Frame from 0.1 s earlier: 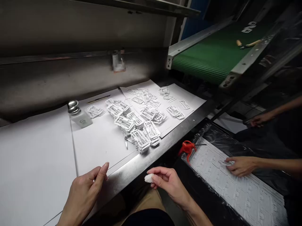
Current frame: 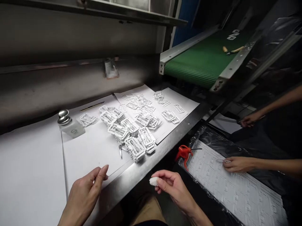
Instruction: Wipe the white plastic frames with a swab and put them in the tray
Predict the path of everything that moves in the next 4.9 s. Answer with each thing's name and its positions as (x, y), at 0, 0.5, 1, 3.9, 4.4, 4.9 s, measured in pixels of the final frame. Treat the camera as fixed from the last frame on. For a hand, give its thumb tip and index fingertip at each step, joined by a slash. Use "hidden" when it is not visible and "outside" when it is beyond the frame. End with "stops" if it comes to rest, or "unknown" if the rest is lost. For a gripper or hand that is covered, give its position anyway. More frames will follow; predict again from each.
small white swab: (154, 181) (164, 112) (174, 111) (171, 94) (149, 88) hidden
left hand: (108, 168)/(106, 182) (124, 101)/(122, 99) (122, 105)/(118, 101) unknown
right hand: (157, 180)/(152, 179) (165, 113)/(163, 113) (175, 111)/(173, 112) (171, 92)/(169, 95) (150, 87)/(151, 89) unknown

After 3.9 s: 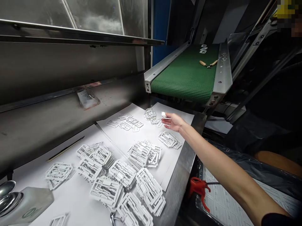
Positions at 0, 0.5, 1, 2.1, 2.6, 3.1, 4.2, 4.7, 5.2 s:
small white swab: (164, 115) (138, 110) hidden (134, 122) (126, 117) (115, 110) (137, 126) (161, 111) (160, 112)
loose bunch of white plastic frames: (126, 122) (126, 122) (128, 123) (131, 133) (131, 130) (110, 122) outside stops
right hand: (163, 113)/(161, 115) (139, 109)/(139, 110) unknown

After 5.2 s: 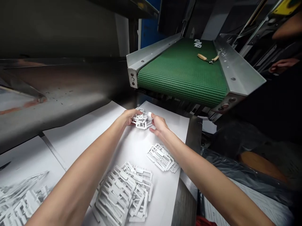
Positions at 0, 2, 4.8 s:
small stack of white plastic frames: (163, 158) (163, 172) hidden
right hand: (150, 113)/(150, 115) (161, 142)/(166, 136) unknown

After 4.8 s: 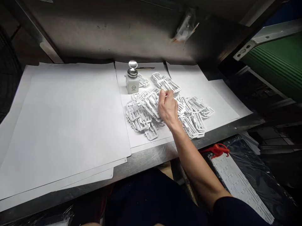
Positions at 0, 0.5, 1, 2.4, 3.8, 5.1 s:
small white swab: hidden (167, 98) (168, 113) (147, 142) (159, 141) (160, 158)
white slotted plastic frame: hidden hidden hidden (146, 158) (148, 153) (144, 149)
right hand: (164, 91)/(163, 97) (161, 98)/(161, 103) (172, 116)/(169, 117) (152, 144)/(147, 140) (162, 143)/(156, 139) (165, 162)/(159, 160)

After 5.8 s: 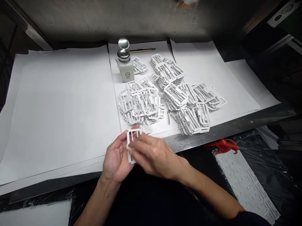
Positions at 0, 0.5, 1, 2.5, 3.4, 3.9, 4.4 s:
small white swab: (129, 147) (142, 173) (150, 160) (142, 137) (155, 159) (152, 149) (144, 131)
white slotted plastic frame: (134, 145) (139, 154) (143, 149) (147, 154) (139, 145) (136, 145) (140, 146)
left hand: (129, 133)/(138, 125) (140, 138)/(141, 139) (136, 135)/(149, 137) (142, 139)/(148, 137) (132, 134)/(142, 131) (128, 133)/(139, 129) (133, 131)/(141, 128)
right hand: (134, 152)/(130, 152) (146, 169)/(140, 168) (155, 158)/(150, 157) (146, 136)/(143, 139) (155, 162)/(150, 162) (156, 153)/(150, 149) (147, 135)/(142, 132)

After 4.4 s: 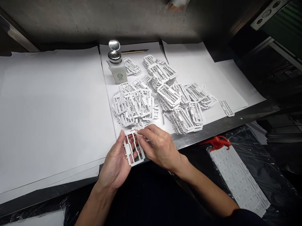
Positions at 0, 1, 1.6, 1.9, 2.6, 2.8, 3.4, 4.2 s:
small white swab: (138, 132) (152, 120) (144, 145) (158, 135) (149, 150) (141, 150) (149, 144) (153, 125)
white slotted plastic frame: (134, 148) (122, 143) (113, 139) (113, 142) (112, 143) (114, 145) (118, 150) (121, 154)
white slotted plastic frame: hidden (140, 105) (132, 132) (132, 135) (131, 136) (131, 137) (135, 144) (138, 148)
left hand: (127, 133)/(135, 129) (129, 130)/(131, 125) (129, 129)/(125, 123) (128, 132)/(125, 126) (127, 133)/(124, 128) (129, 134)/(126, 128) (132, 141)/(131, 130) (135, 146)/(133, 133)
right hand: (141, 137)/(136, 134) (149, 109)/(151, 115) (147, 147)/(143, 141) (159, 136)/(156, 132) (147, 153)/(143, 151) (142, 152)/(137, 149) (147, 146)/(146, 143) (150, 128)/(147, 125)

